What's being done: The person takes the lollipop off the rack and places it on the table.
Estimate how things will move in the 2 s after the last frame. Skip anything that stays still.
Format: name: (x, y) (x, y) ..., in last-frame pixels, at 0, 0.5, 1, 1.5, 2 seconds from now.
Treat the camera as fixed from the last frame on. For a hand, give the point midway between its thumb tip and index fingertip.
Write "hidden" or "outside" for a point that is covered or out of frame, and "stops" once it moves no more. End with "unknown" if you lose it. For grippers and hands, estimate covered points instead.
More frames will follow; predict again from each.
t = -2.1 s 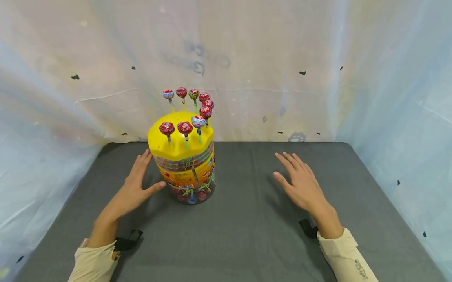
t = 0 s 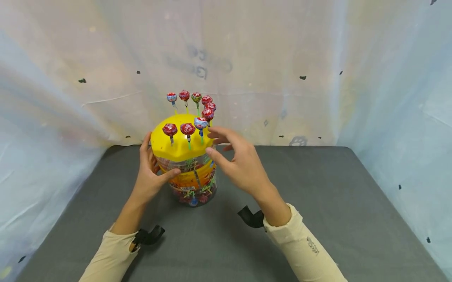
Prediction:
right hand: (205, 139) (199, 135) (198, 135) (196, 132) (196, 130)

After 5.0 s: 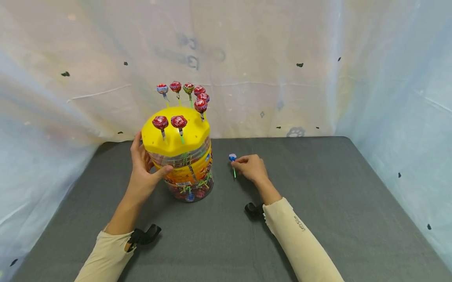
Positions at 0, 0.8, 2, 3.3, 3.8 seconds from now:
blue lollipop with green stick: (232, 160) (231, 166) (228, 173) stops
right hand: (230, 165) (229, 170) (227, 156) (188, 131) (177, 124)

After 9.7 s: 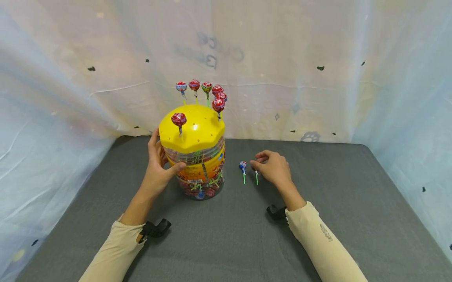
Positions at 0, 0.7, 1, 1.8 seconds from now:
right hand: (250, 160) (218, 143) (199, 136) (178, 123)

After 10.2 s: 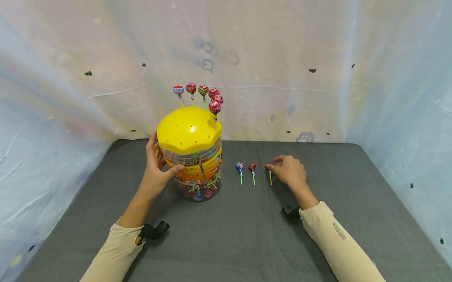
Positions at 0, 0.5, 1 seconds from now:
left hand: (166, 147) (165, 141) (180, 133)
right hand: (267, 164) (243, 149) (231, 139)

